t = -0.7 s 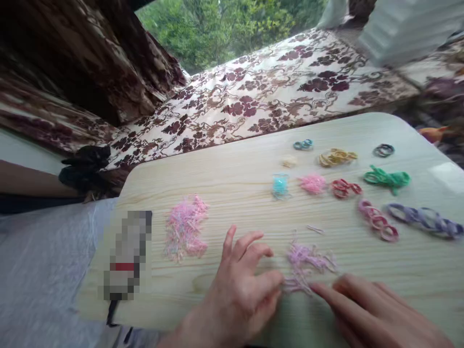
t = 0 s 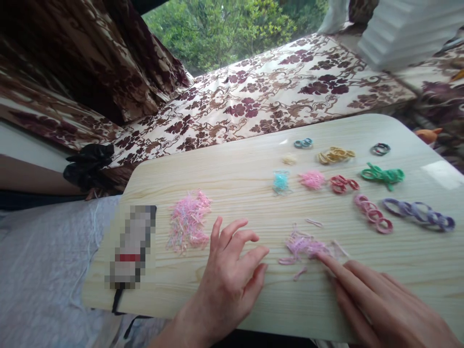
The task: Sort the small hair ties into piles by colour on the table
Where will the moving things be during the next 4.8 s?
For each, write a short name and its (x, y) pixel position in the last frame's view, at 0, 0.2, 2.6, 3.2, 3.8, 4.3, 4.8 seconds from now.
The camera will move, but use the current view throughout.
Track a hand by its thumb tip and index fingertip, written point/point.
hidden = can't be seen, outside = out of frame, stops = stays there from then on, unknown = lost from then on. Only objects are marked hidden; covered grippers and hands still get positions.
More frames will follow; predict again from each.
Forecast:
small pink hair tie: (299, 275) (299, 275) (299, 275) (299, 275) (303, 270) (323, 180) hidden
left hand: (259, 258)/(270, 252) (259, 259)/(269, 253) (249, 236)/(260, 228) (251, 248)/(264, 243) (249, 250)/(261, 245) (242, 242)/(256, 236) (252, 245)/(265, 240)

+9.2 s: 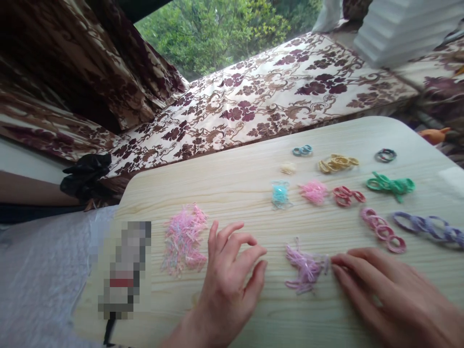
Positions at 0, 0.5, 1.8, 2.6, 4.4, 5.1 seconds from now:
bunch of small lilac hair ties: (306, 267) (297, 261) stops
left hand: (254, 255)/(267, 256) (183, 270)/(192, 264) (151, 279)/(154, 267) (153, 278)/(156, 269) (156, 275)/(160, 265) (156, 275)/(160, 265)
right hand: (338, 279)/(331, 267) (296, 246)/(303, 251) (162, 268)/(171, 269) (174, 277)/(181, 271) (190, 280)/(196, 262) (182, 259)/(187, 252)

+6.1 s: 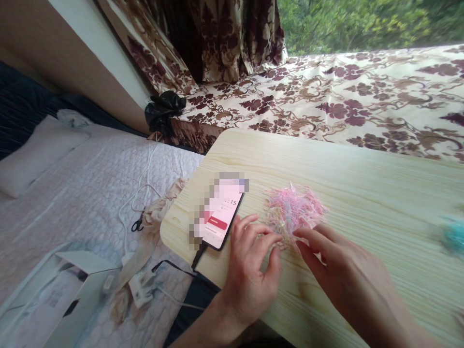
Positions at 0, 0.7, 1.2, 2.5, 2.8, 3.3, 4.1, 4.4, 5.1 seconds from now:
small pale yellow hair tie: (294, 239) (326, 241) outside hidden hidden hidden hidden hidden hidden
small pale yellow hair tie: hidden hidden hidden hidden hidden hidden (297, 246) (301, 254) (308, 262)
right hand: (301, 237)/(294, 240) (326, 249)/(321, 246) outside (400, 266)/(393, 260) (325, 272)/(312, 256) (314, 266)/(301, 266) (313, 261)/(302, 258) (315, 269)/(305, 260) (318, 266)/(317, 273)

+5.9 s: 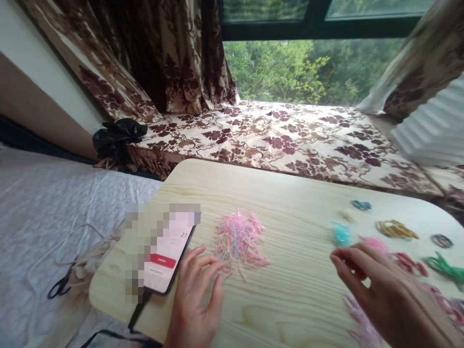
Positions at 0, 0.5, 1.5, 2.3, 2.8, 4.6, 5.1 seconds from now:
small pale yellow hair tie: (331, 255) (357, 213) hidden hidden hidden hidden hidden
right hand: (335, 257)/(337, 266) (362, 207)/(362, 219) (259, 295)/(250, 273) (234, 285)/(227, 276) (260, 298)/(253, 277) (254, 287)/(247, 271) (248, 284)/(237, 267)

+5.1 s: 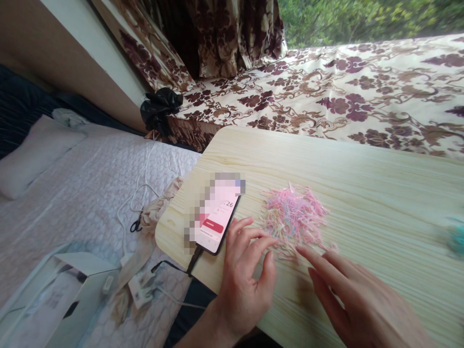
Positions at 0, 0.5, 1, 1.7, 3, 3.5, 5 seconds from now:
small pale yellow hair tie: hidden hidden (298, 246) (302, 248) outside outside hidden
right hand: (310, 271)/(293, 249) (324, 279)/(320, 273) (306, 248)/(307, 259) (311, 249)/(307, 253) outside outside (374, 275)/(367, 267)

